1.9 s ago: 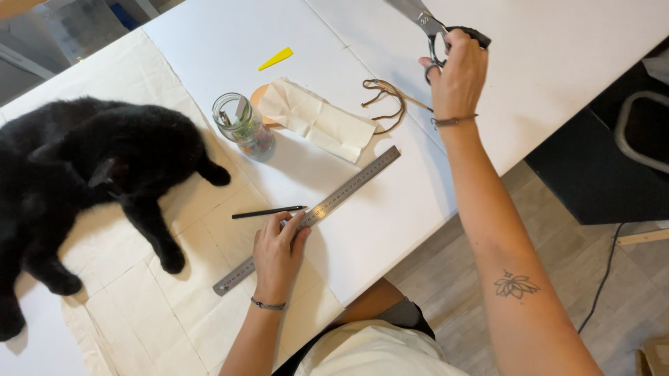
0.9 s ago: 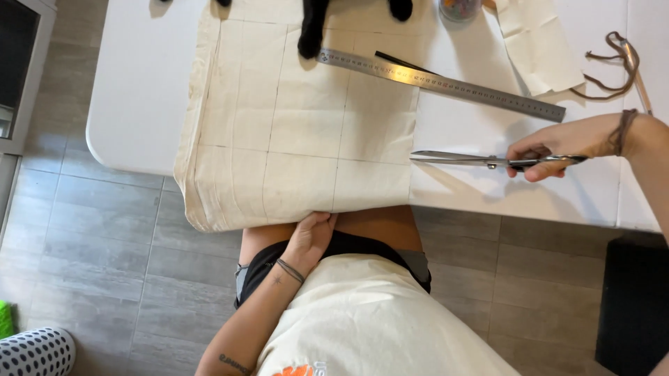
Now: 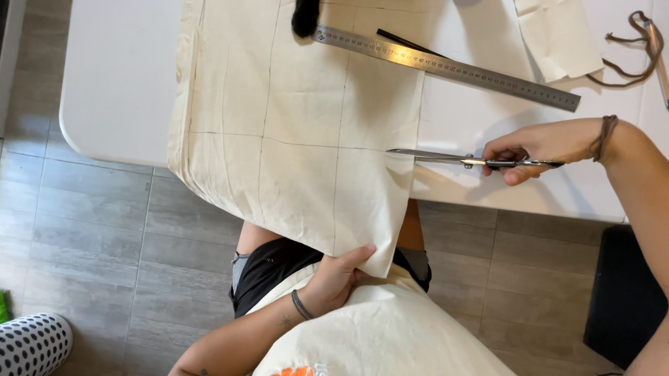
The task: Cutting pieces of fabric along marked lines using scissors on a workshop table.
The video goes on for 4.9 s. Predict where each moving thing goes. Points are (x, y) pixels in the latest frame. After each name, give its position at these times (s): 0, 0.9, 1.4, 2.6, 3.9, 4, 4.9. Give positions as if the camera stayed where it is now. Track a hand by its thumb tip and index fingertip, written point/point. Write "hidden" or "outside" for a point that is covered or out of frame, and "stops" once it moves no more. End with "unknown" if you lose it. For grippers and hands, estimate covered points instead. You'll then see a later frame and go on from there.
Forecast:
large metal scissors: (470, 161) (460, 160) (458, 161) (466, 164) (464, 162) (465, 163) (443, 161)
left hand: (373, 245)/(378, 233) (393, 245)/(396, 257) (393, 245)/(390, 259) (315, 297)/(293, 287) (389, 221)/(402, 187) stops
right hand: (500, 182)/(489, 181) (489, 184)/(483, 181) (485, 186)/(479, 180) (490, 193)/(489, 185) (491, 193)/(490, 180) (491, 194)/(492, 181) (469, 191)/(467, 178)

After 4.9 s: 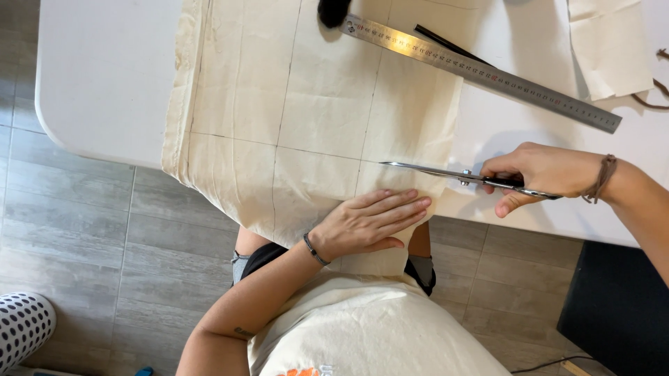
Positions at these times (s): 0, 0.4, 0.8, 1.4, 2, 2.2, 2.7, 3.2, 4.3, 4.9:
large metal scissors: (467, 178) (470, 178) (458, 176) (458, 177) (437, 175) (437, 174) (437, 175) (419, 173) (397, 168) (393, 167)
right hand: (494, 215)/(489, 197) (497, 215)/(496, 198) (486, 212)/(479, 196) (483, 215)/(487, 195) (462, 213)/(462, 193) (461, 213)/(464, 192) (462, 214)/(468, 191) (443, 209)/(453, 189) (419, 206)/(432, 183) (413, 206)/(431, 183)

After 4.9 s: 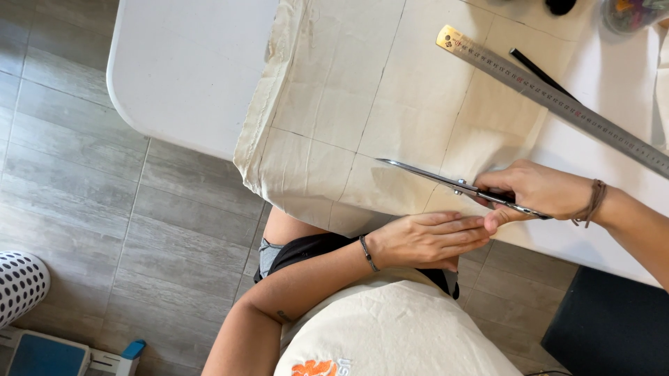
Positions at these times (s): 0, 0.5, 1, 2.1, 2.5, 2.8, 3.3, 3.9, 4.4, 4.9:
large metal scissors: (461, 186) (460, 188) (440, 182) (432, 180) (408, 169) (411, 169) (409, 168) (388, 162) (384, 160) (376, 156)
large cream fabric sheet with marked grid: (408, 98) (409, 97) (410, 98) (413, 98) (414, 96) (416, 95) (416, 95) (418, 93) stops
right hand: (481, 229)/(498, 207) (479, 228)/(492, 210) (459, 222)/(466, 207) (451, 221)/(460, 204) (427, 210)/(438, 194) (429, 211)/(445, 192) (427, 210)/(442, 190) (407, 204)/(423, 184) (402, 201)/(412, 183) (394, 199)/(411, 177)

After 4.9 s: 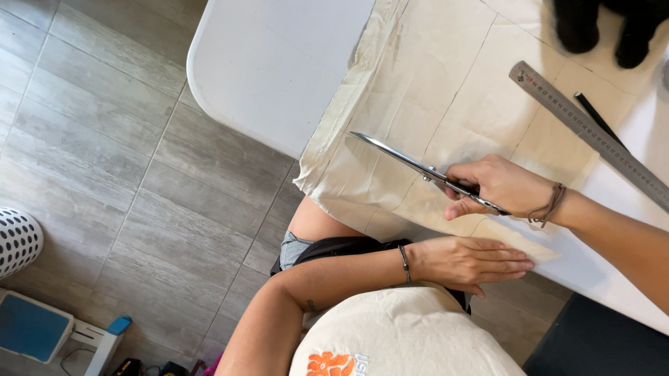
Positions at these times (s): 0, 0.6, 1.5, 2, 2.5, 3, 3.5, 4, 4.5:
large metal scissors: (430, 173) (418, 167) (407, 162) (389, 150) (375, 143) (386, 138) outside (610, 280) (570, 284)
large cream fabric sheet with marked grid: (483, 117) (482, 117) (482, 115) (483, 110) (484, 107) (493, 95) (579, 118) stops
cream fabric strip: hidden hidden hidden hidden hidden (410, 212) (422, 208) (486, 166) (472, 181)
left hand: (486, 294)/(527, 272) (488, 300)/(526, 272) (488, 301)/(527, 273) (489, 301)/(528, 274) (485, 299)/(527, 273) (503, 269)/(533, 273) (497, 225)/(491, 215) (532, 93)/(536, 75) (518, 248)/(536, 177)
right hand: (444, 217)/(460, 199) (433, 206)/(442, 189) (422, 201)/(433, 185) (403, 189)/(414, 174) (385, 185)/(410, 169) (403, 193)/(404, 169) (632, 241)/outside (569, 301)/(601, 281) (539, 309)/(561, 289)

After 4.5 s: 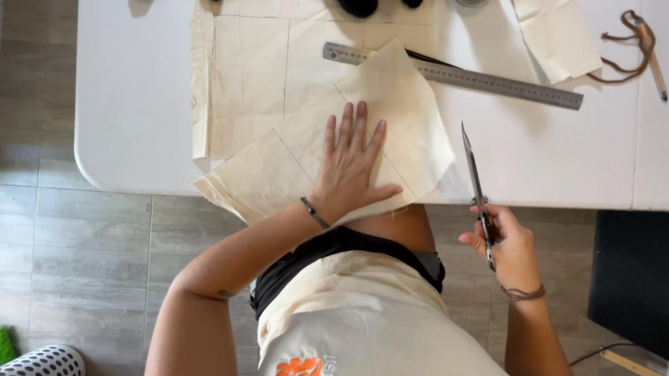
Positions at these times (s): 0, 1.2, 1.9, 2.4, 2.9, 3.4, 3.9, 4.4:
large metal scissors: (479, 201) (479, 248) (459, 225) (447, 225) stops
cream fabric strip: (334, 151) (351, 142) (339, 148) (344, 141) stops
left hand: (403, 189)/(384, 124) (474, 154)/(469, 138) (307, 125)/(286, 135) (396, 194)/(347, 135) stops
right hand: (462, 236)/(477, 209) (478, 290)/(481, 267) (467, 259)/(463, 244) (450, 263)/(449, 246) (462, 260)/(452, 245) (453, 262)/(450, 243) (453, 257)/(453, 242) (451, 262)/(458, 248)

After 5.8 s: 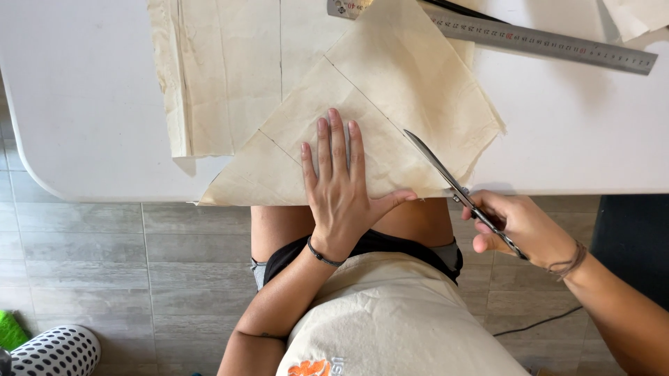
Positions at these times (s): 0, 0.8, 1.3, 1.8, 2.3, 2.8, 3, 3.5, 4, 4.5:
large metal scissors: (462, 194) (461, 195) (455, 194) (454, 193) (446, 183) (446, 182) (445, 183) (445, 182) (434, 169) (434, 170)
right hand: (469, 243)/(467, 224) (465, 245)/(473, 228) (458, 243)/(469, 225) (454, 238)/(462, 225) (451, 227)/(454, 214) (450, 229)/(458, 215) (448, 230)/(459, 215) (445, 227)/(453, 217) (435, 214)/(449, 209) (436, 215)/(452, 210)

